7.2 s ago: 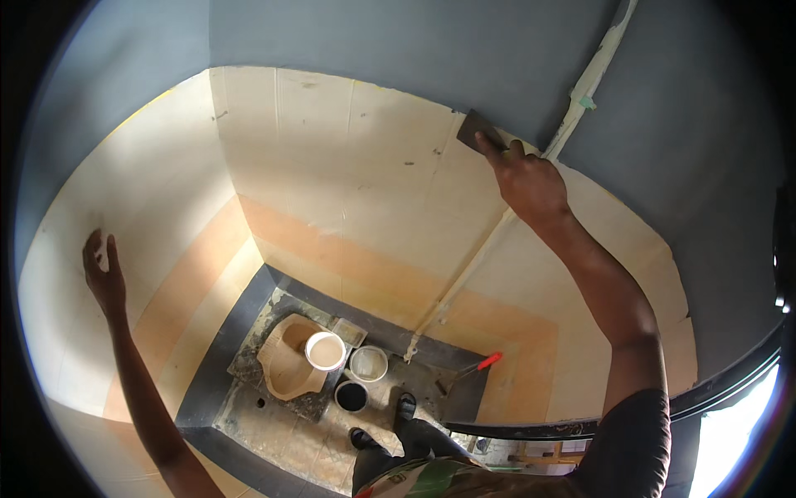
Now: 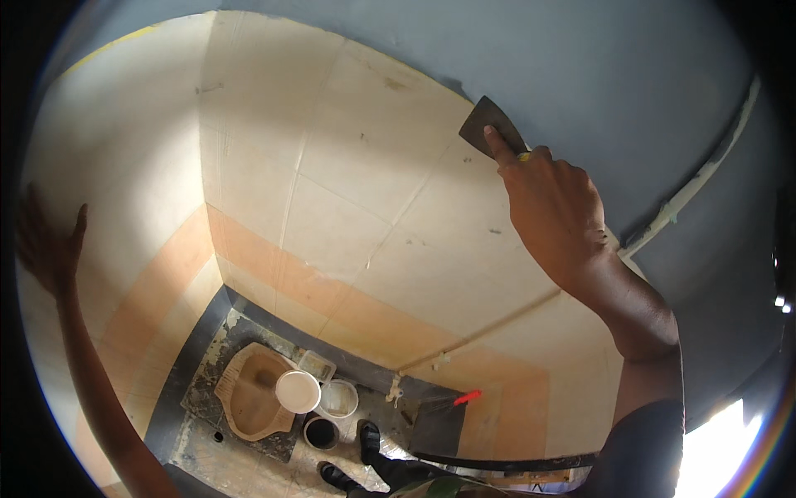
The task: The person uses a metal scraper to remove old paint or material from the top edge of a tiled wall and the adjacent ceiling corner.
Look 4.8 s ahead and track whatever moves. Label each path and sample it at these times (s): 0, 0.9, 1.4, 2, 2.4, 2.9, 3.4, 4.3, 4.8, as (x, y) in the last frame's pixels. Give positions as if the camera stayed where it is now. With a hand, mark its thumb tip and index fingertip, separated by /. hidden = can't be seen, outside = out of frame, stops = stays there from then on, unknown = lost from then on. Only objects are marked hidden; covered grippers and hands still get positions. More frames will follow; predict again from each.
metal scraper with yellow handle: (505, 137) (512, 141) (498, 122) (485, 117) (455, 94) (462, 102) (421, 79) (407, 67) (366, 51)
right hand: (527, 179)/(500, 137) (530, 183)/(505, 142) (520, 159)/(493, 124) (506, 157)/(483, 123) (479, 132)/(453, 99) (483, 138)/(478, 125) (446, 114)/(424, 85) (428, 105)/(413, 80) (398, 81)/(387, 69)

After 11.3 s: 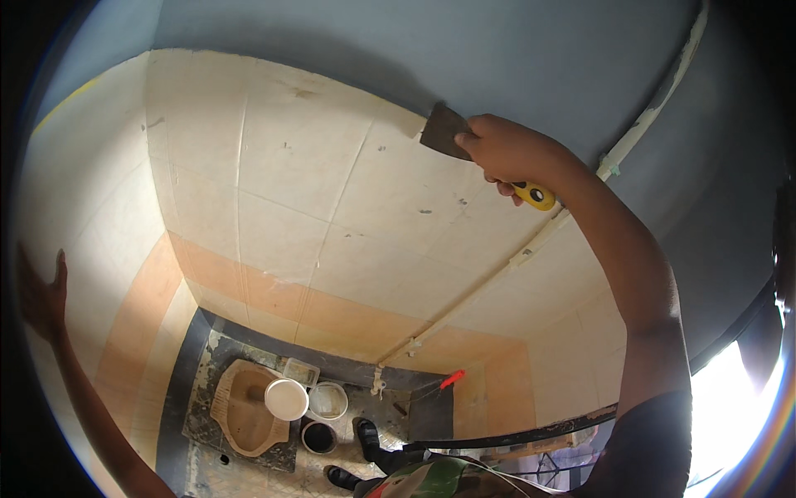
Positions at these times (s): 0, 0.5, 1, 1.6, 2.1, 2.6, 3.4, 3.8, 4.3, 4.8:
metal scraper with yellow handle: (458, 141) (443, 132) (452, 137) (398, 120) (325, 131) (357, 387) (409, 428) (392, 439) (403, 440) (381, 451)
right hand: (460, 138)/(480, 156) (456, 140)/(473, 154) (449, 134)/(468, 153) (404, 128)/(425, 141) (323, 178)/(327, 136) (359, 404)/(356, 391) (421, 437)/(411, 435) (415, 451)/(403, 446) (418, 450)/(409, 438) (398, 467)/(384, 445)

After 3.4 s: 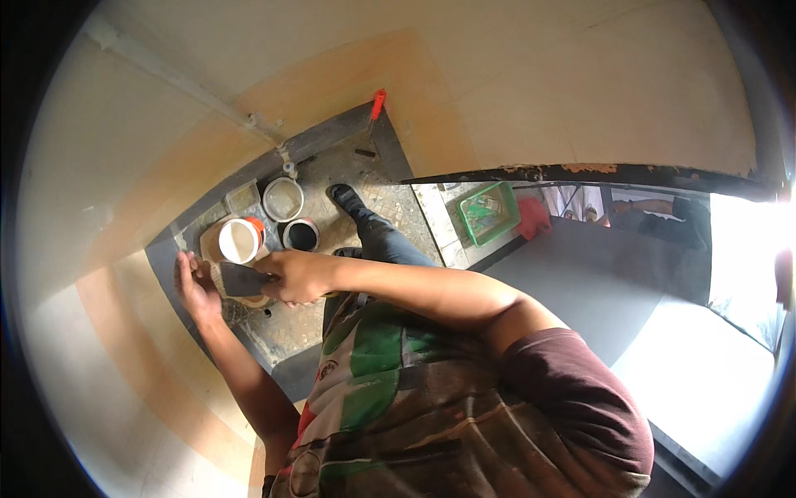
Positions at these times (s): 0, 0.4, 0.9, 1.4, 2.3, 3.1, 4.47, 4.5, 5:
metal scraper with yellow handle: (255, 281) (258, 294) (256, 300) (239, 328) hidden hidden hidden hidden hidden
left hand: (188, 251)/(199, 253) (221, 273)/(225, 282) (218, 337)/(231, 344) (201, 329)/(213, 334) unknown
right hand: (271, 288)/(270, 282) (272, 309)/(270, 298) (274, 307)/(267, 289) (260, 341)/(240, 318) unknown

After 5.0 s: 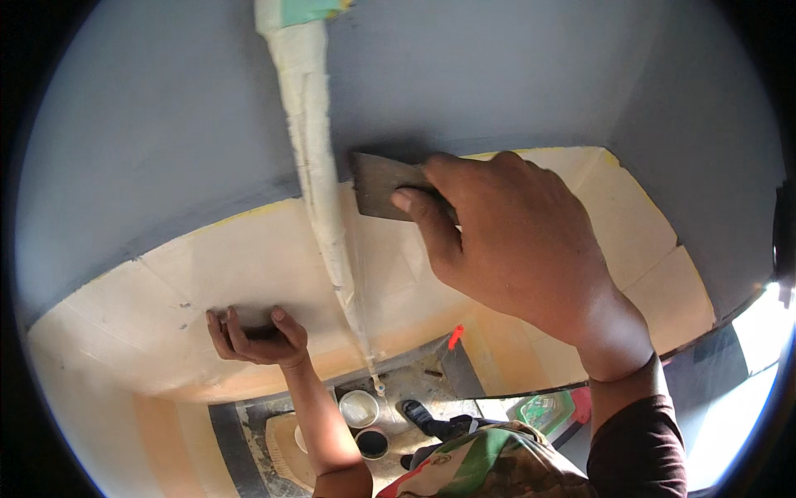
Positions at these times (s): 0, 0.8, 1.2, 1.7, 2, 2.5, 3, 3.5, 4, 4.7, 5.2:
metal scraper with yellow handle: (413, 190) (416, 304) (355, 270) (344, 238) (343, 241) (384, 222) (422, 207) (438, 209) (439, 219) (492, 203) (506, 198)
left hand: (272, 310)/(227, 309) (370, 366)/(337, 331) (305, 330)/(290, 334) (304, 289)/(278, 301) (307, 294)/(279, 304) (350, 274)/(325, 284) (387, 255)/(361, 266) (410, 258)/(388, 268) (428, 257)/(412, 267) (484, 237)/(466, 249) (502, 226)/(484, 241)
right hand: (429, 193)/(462, 203) (443, 299)/(418, 300) (408, 233)/(374, 258) (394, 199)/(352, 209) (390, 202)/(345, 213) (427, 192)/(395, 206) (455, 182)/(425, 195) (470, 181)/(447, 204) (467, 190)/(442, 208) (508, 179)/(491, 190) (519, 179)/(499, 188)

